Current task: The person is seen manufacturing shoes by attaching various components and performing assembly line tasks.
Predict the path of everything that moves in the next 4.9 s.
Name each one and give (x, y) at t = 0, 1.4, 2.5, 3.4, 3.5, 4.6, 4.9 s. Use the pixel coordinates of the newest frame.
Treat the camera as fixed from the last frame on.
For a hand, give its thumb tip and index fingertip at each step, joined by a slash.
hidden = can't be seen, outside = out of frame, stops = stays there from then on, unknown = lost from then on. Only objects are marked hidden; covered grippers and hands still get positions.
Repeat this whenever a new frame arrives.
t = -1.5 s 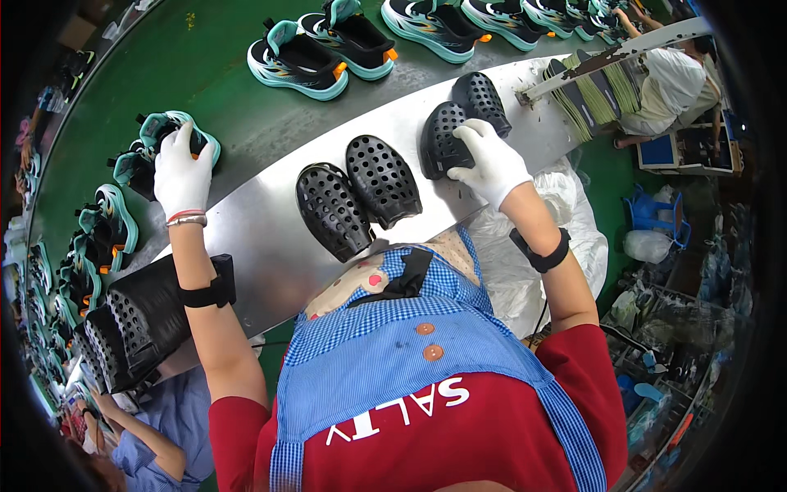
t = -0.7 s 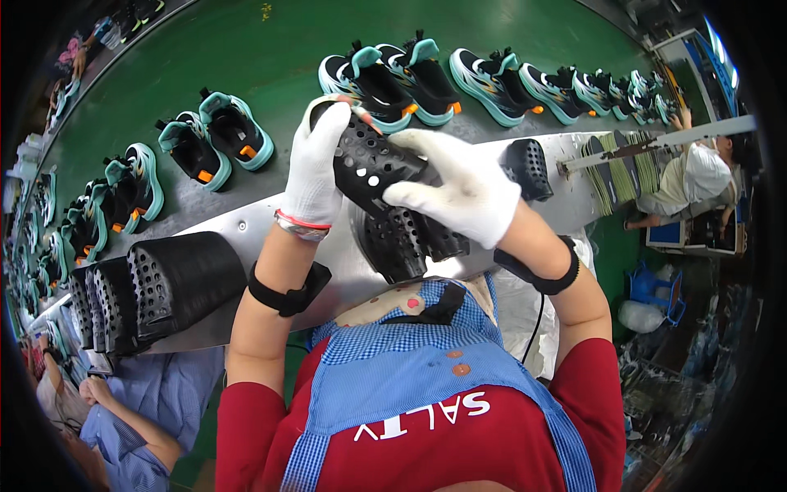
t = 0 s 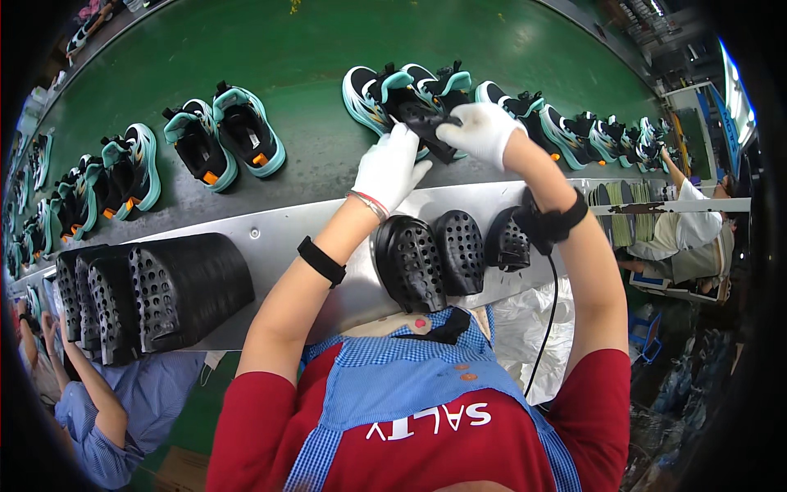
black and teal sneaker: (381, 108) (364, 106) (357, 118) (316, 115) stops
black and teal sneaker: (439, 93) (439, 93) (439, 93) (439, 93) (390, 99) (380, 112) (368, 104)
black perforated shoe insert: (542, 209) (542, 209) (554, 201) (441, 152) (443, 146) hidden hidden
left hand: (427, 163)/(416, 142) (403, 153)/(386, 155) (365, 155)/(372, 114) (444, 159)/(432, 144) (446, 161)/(428, 147) (407, 159)/(406, 153) (405, 150)/(399, 148)
right hand: (442, 130)/(459, 135) (383, 118)/(382, 112) (565, 237)/(573, 218) (467, 176)/(473, 181) (470, 169)/(475, 177) (405, 124)/(412, 122) (407, 123)/(402, 116)

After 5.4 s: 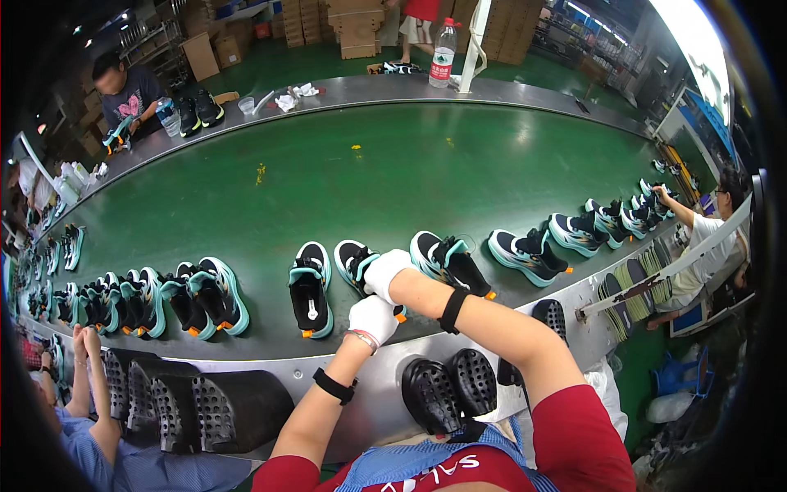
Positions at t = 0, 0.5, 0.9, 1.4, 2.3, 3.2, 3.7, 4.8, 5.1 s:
black and teal sneaker: (363, 271) (356, 264) (365, 278) (334, 285) stops
black and teal sneaker: (449, 264) (449, 264) (449, 264) (461, 259) (441, 253) (441, 253) (441, 258) (429, 262) (435, 264)
black and teal sneaker: (526, 256) (526, 256) (524, 254) (510, 257) (494, 266) stops
black perforated shoe insert: (522, 357) (522, 357) (522, 357) (522, 357) (546, 336) (481, 292) hidden hidden hidden
left hand: (399, 315)/(390, 309) (388, 300)/(377, 299) (378, 303)/(385, 273) (480, 293)/(474, 281) (459, 318)/(459, 288) (457, 288)/(451, 279) (471, 310)/(467, 298) (466, 306)/(450, 303) (461, 307)/(442, 302)
right hand: (373, 291)/(377, 286) (366, 280)/(374, 277) (546, 258)/(547, 250) (510, 290)/(511, 285) (541, 371)/(553, 342) (495, 308)/(509, 309) (468, 270)/(477, 271) (453, 280)/(456, 272) (581, 297)/(583, 293)

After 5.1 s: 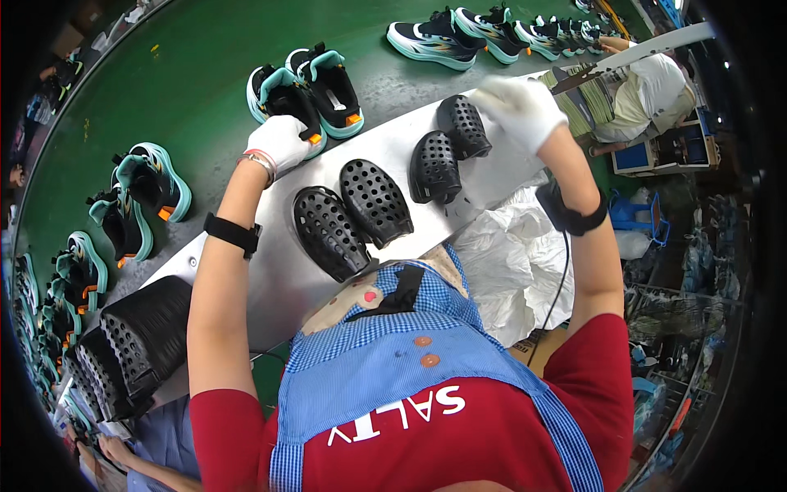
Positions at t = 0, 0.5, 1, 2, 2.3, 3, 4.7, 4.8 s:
black and teal sneaker: (283, 105) (270, 111) (234, 121) (234, 121) (234, 121) (234, 121) (178, 142) (175, 147)
black and teal sneaker: (327, 91) (327, 91) (327, 91) (294, 92) (291, 97) (280, 102) (217, 125) (215, 127)
black and teal sneaker: (432, 43) (432, 43) (432, 43) (432, 43) (432, 43) (432, 43) (337, 54) (335, 55)
black and teal sneaker: (488, 33) (488, 33) (488, 33) (488, 33) (488, 33) (488, 33) (391, 61) (389, 65)
black perforated shoe insert: (464, 125) (463, 125) (332, 137) (321, 99) hidden hidden hidden hidden
left hand: (319, 143)/(299, 144) (289, 145)/(282, 129) (317, 112)/(350, 107) (340, 141)/(328, 131) (334, 134)/(326, 138) (325, 139)/(312, 144) (236, 152)/(216, 150) (234, 154)/(214, 152)
right hand: (472, 98)/(478, 95) (485, 154)/(481, 136) (387, 163)/(368, 134) (333, 90)/(358, 100) (297, 110)/(315, 106) (298, 107)/(294, 105) (367, 56)/(374, 56) (363, 58)/(371, 59)

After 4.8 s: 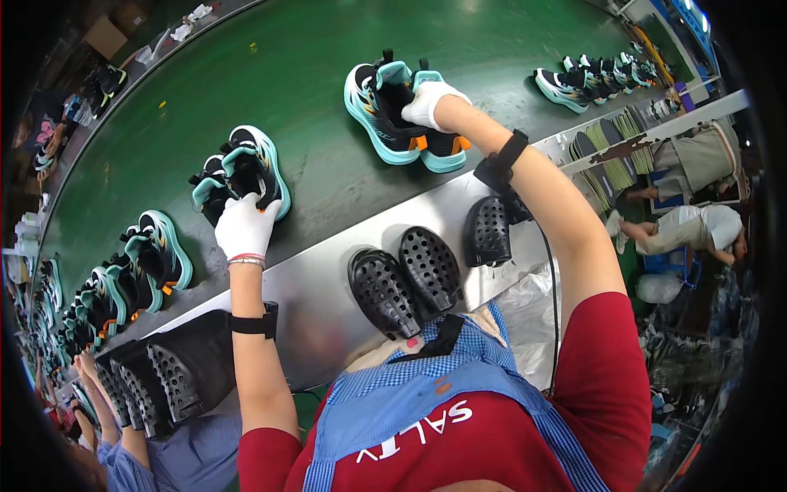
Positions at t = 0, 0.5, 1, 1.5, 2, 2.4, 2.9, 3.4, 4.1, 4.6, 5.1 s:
black and teal sneaker: (214, 192) (207, 199) (190, 230) stops
black and teal sneaker: (256, 170) (248, 173) (218, 194) stops
black and teal sneaker: (381, 111) (369, 122) (370, 126) (361, 127) (334, 111) (334, 111) (325, 122) (321, 123) (315, 128) (325, 135) (321, 156)
black and teal sneaker: (439, 133) (380, 145) stops
black perforated shoe insert: (488, 231) (488, 231) (484, 229) (490, 237) (445, 196) (360, 201) (372, 140) hidden hidden hidden hidden
left hand: (275, 205)/(254, 200) (264, 203)/(240, 190) (358, 115)/(340, 87) (331, 86)/(334, 97) (386, 118)/(420, 120) (312, 135)/(326, 131) (353, 171)/(349, 152) (360, 170)/(349, 157) (368, 168)/(354, 164) (341, 179)/(336, 168) (332, 192)/(327, 184)
right hand: (410, 112)/(418, 110) (473, 194)/(473, 174) (493, 264)/(498, 236) (504, 275)/(508, 245) (477, 259)/(480, 217) (364, 240)/(382, 198) (383, 149)/(406, 142) (337, 130)/(350, 124) (340, 138)/(340, 131) (403, 132)/(409, 124) (538, 214)/(540, 196)

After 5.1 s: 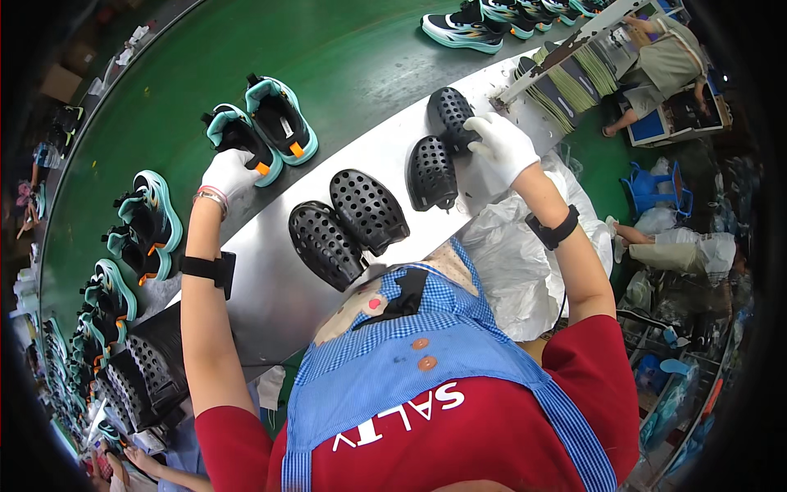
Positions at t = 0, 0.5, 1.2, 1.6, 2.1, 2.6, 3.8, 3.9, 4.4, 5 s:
black and teal sneaker: (242, 143) (211, 154) (211, 154) (211, 154) (211, 154) (211, 154) (188, 146) (186, 145) (204, 148) (209, 147)
black and teal sneaker: (282, 119) (282, 119) (282, 119) (248, 118) (256, 117) (249, 127) (241, 104) (240, 103) (243, 120) (246, 121)
black perforated shoe insert: (451, 118) (347, 112) (260, 151) (272, 130) hidden hidden hidden hidden hidden hidden
left hand: (258, 174)/(254, 167) (273, 135)/(279, 109) (242, 153)/(256, 130) (289, 163)/(278, 149) (295, 146)/(291, 153) (290, 151)/(285, 158) (187, 174)/(161, 155) (186, 174)/(158, 154) (215, 159)/(199, 160) (243, 172)/(238, 174)
right hand: (474, 146)/(470, 127) (407, 146)/(393, 116) (273, 174)/(301, 149) (275, 122)/(301, 129) (258, 134)/(274, 126) (271, 131)/(269, 128) (252, 110)/(247, 95) (251, 109)/(244, 92) (245, 140)/(266, 125) (266, 163)/(274, 161)

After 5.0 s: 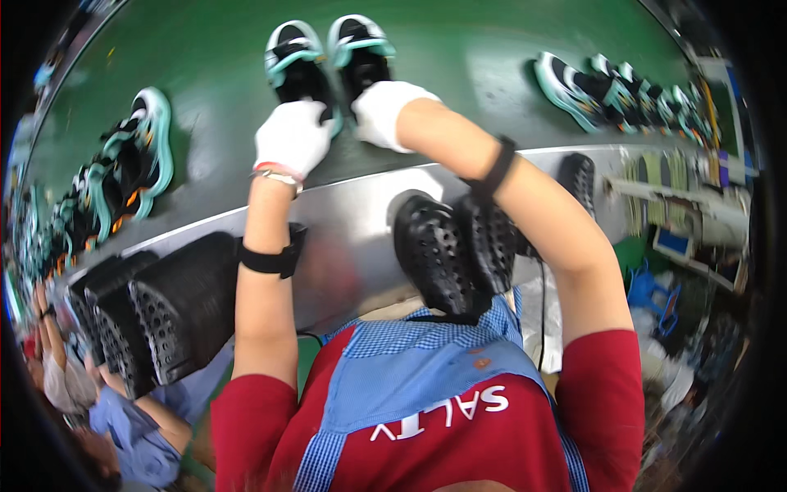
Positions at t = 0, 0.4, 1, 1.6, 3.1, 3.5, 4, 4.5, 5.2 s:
black and teal sneaker: (299, 71) (285, 71) (326, 94) stops
black and teal sneaker: (362, 64) (378, 98) stops
large white sack: (539, 326) (539, 326) (559, 289) (560, 303) (584, 276) (590, 271) (593, 268) (598, 258) (596, 267)
left hand: (332, 120)/(320, 117) (296, 105)/(276, 87) (530, 274)/(559, 252) (554, 258)/(548, 258) (589, 228)/(580, 217) (596, 227)/(588, 216) (597, 218)/(589, 207) (603, 205)/(596, 194) (599, 227)/(611, 205)
right hand: (369, 124)/(373, 124) (530, 149)/(524, 112) (511, 287)/(505, 282) (516, 286)/(508, 284) (514, 244)/(525, 242) (509, 259)/(520, 256) (524, 264)/(539, 257) (524, 257)/(534, 249) (610, 306)/(606, 284)

